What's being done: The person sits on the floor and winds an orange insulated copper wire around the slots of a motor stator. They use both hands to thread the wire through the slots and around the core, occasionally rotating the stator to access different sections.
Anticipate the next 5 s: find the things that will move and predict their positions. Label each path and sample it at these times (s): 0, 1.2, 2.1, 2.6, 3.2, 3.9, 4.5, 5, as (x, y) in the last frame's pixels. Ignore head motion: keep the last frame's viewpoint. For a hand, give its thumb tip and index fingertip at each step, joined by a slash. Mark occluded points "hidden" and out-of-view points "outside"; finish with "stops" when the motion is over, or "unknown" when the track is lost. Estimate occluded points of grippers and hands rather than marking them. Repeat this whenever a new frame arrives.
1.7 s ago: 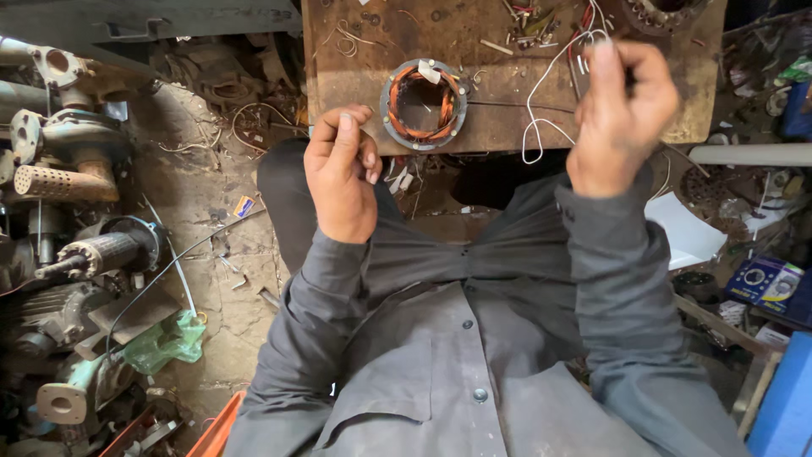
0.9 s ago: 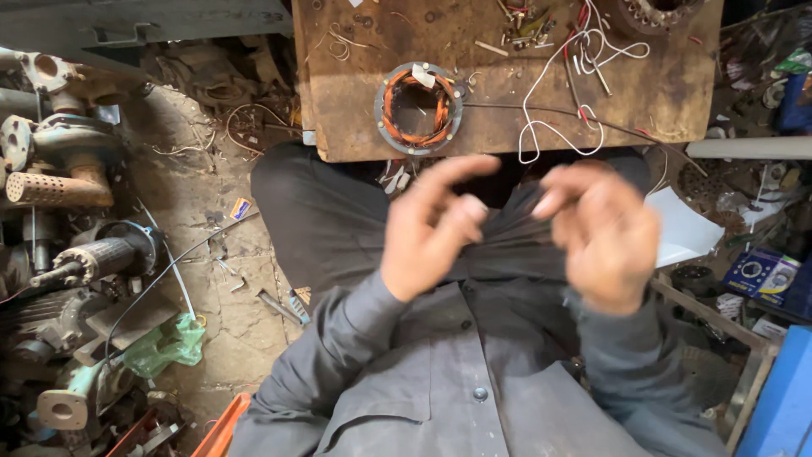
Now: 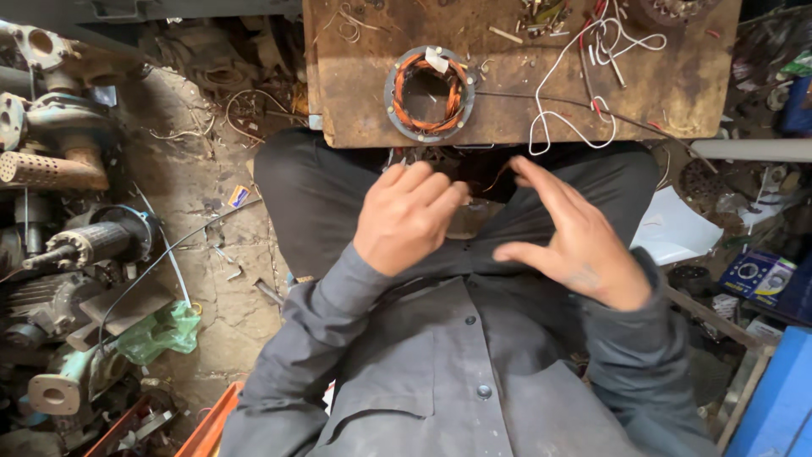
thin orange copper wire: (492, 182) (476, 145) (501, 96) (502, 102) (511, 103) (505, 99) (492, 98) (479, 96)
left hand: (456, 200)/(461, 186) (448, 137)/(444, 132) (446, 91)/(451, 79) (445, 87)/(451, 80) (443, 89)/(451, 79) (447, 88)/(455, 79) (446, 88)/(453, 77) (448, 97)/(454, 81)
right hand: (503, 250)/(526, 162) (502, 156)/(506, 151) (519, 112)/(524, 105) (517, 114)/(523, 106) (524, 116)/(530, 110) (522, 107)/(526, 101) (505, 110)/(508, 97) (483, 104)/(488, 100)

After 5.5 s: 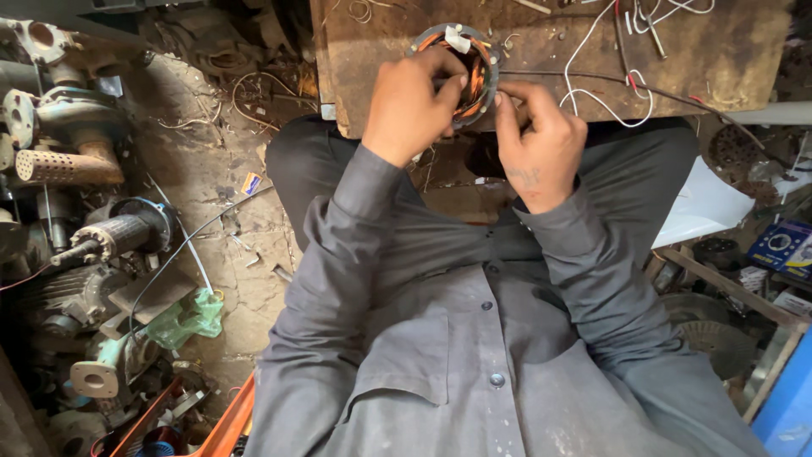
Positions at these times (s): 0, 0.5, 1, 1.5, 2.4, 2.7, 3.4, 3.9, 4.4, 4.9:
left hand: (459, 78)/(461, 77) (453, 101)/(461, 103) (460, 102)/(468, 99) (447, 93)/(445, 75) (427, 36)/(420, 6) (588, 29)/(593, 6) (532, 193)/(556, 166) (450, 120)/(456, 121) (418, 44)/(432, 62) (584, 155)/(579, 136)
right hand: (502, 95)/(505, 87) (502, 98)/(512, 98) (505, 108)/(502, 102) (516, 64)/(509, 63) (488, 109)/(486, 101) (452, 145)/(451, 136) (415, 164)/(412, 129) (455, 191)/(453, 182) (519, 104)/(517, 100) (455, 164)/(486, 151)

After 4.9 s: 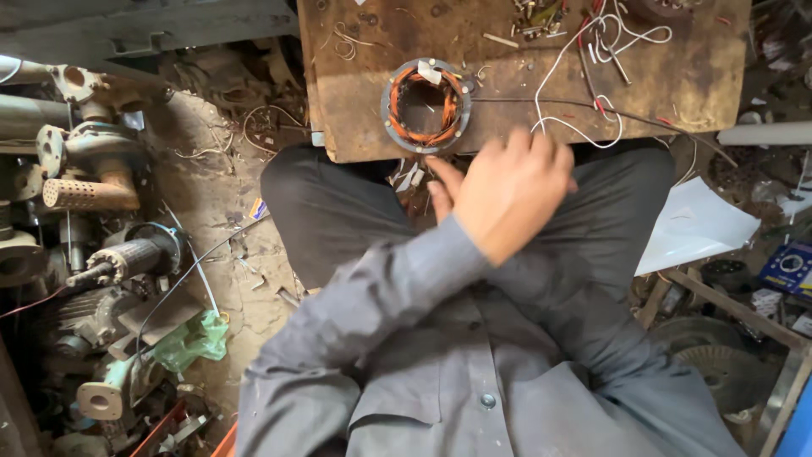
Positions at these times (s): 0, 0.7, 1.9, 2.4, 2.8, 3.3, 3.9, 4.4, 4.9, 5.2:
thin orange copper wire: hidden hidden hidden hidden hidden hidden hidden hidden (718, 167) (538, 242)
left hand: (554, 174)/(548, 157) (440, 164)/(460, 134) (419, 150)/(439, 122) (429, 84)/(439, 68) (452, 75)/(469, 40) (452, 182)/(476, 146) (484, 191)/(482, 145) (460, 270)/(467, 257) (436, 154)/(426, 115) (399, 148)/(412, 125)
right hand: (441, 186)/(470, 172) (478, 164)/(467, 148) (459, 116)/(468, 71) (469, 142)/(473, 133) (457, 158)/(461, 138) (484, 100)/(480, 71) (472, 90)/(470, 81) (560, 76)/(569, 47) (612, 386)/(596, 355) (650, 442)/(672, 444)

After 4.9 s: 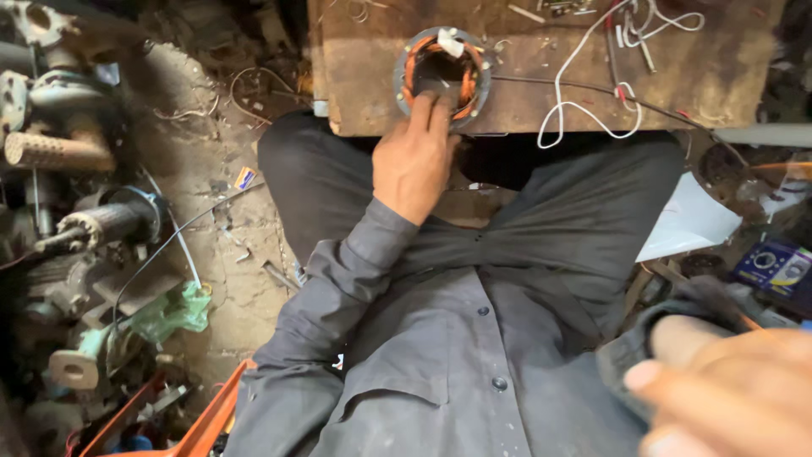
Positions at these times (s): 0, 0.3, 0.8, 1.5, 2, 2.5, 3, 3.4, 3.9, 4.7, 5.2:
motor stator with copper windings: (441, 79) (446, 79) (419, 76) (419, 74) (419, 74) (419, 74) (419, 74) (419, 74) (428, 72) stops
thin orange copper wire: (761, 173) (548, 237) (497, 248) (555, 271) (581, 300) (595, 316) (557, 223) (516, 121) (497, 102) (495, 107) (481, 113)
left hand: (451, 140)/(446, 98) (414, 131)/(431, 107) (370, 81)/(389, 76) (436, 256)/(464, 241) outside/(586, 452) (581, 411)/(609, 406) (498, 210)/(505, 195) (291, 106)/(299, 89) (426, 67)/(433, 54) (434, 70)/(446, 63) (437, 73)/(450, 66)
right hand: (630, 386)/(618, 354) (651, 439)/(670, 442) outside (619, 368)/(603, 353) (735, 217)/(717, 223) (801, 229)/(779, 238) (513, 217)/(503, 200) (534, 132)/(529, 127) (509, 104)/(513, 105) (504, 108)/(508, 105) (491, 118)/(496, 121)

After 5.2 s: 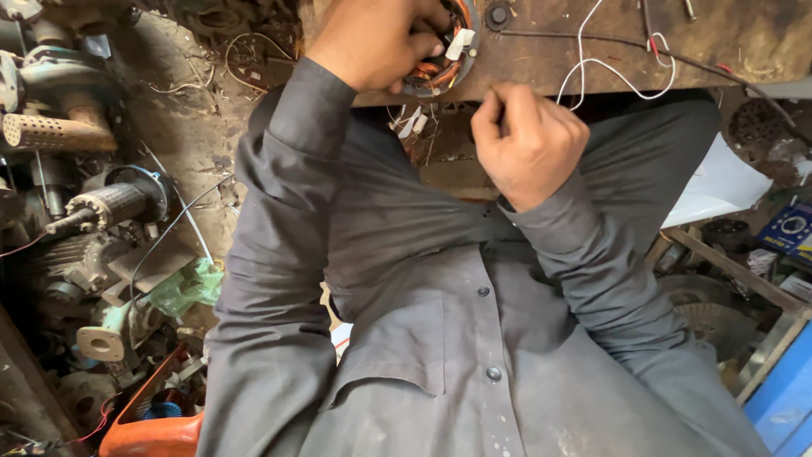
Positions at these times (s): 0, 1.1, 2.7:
thin orange copper wire: (485, 86) (471, 60) hidden
left hand: (434, 40)/(448, 30) (440, 52)/(443, 43) (455, 58)/(451, 37)
right hand: (496, 92)/(501, 95) (476, 68)/(482, 64) (481, 58)/(483, 49)

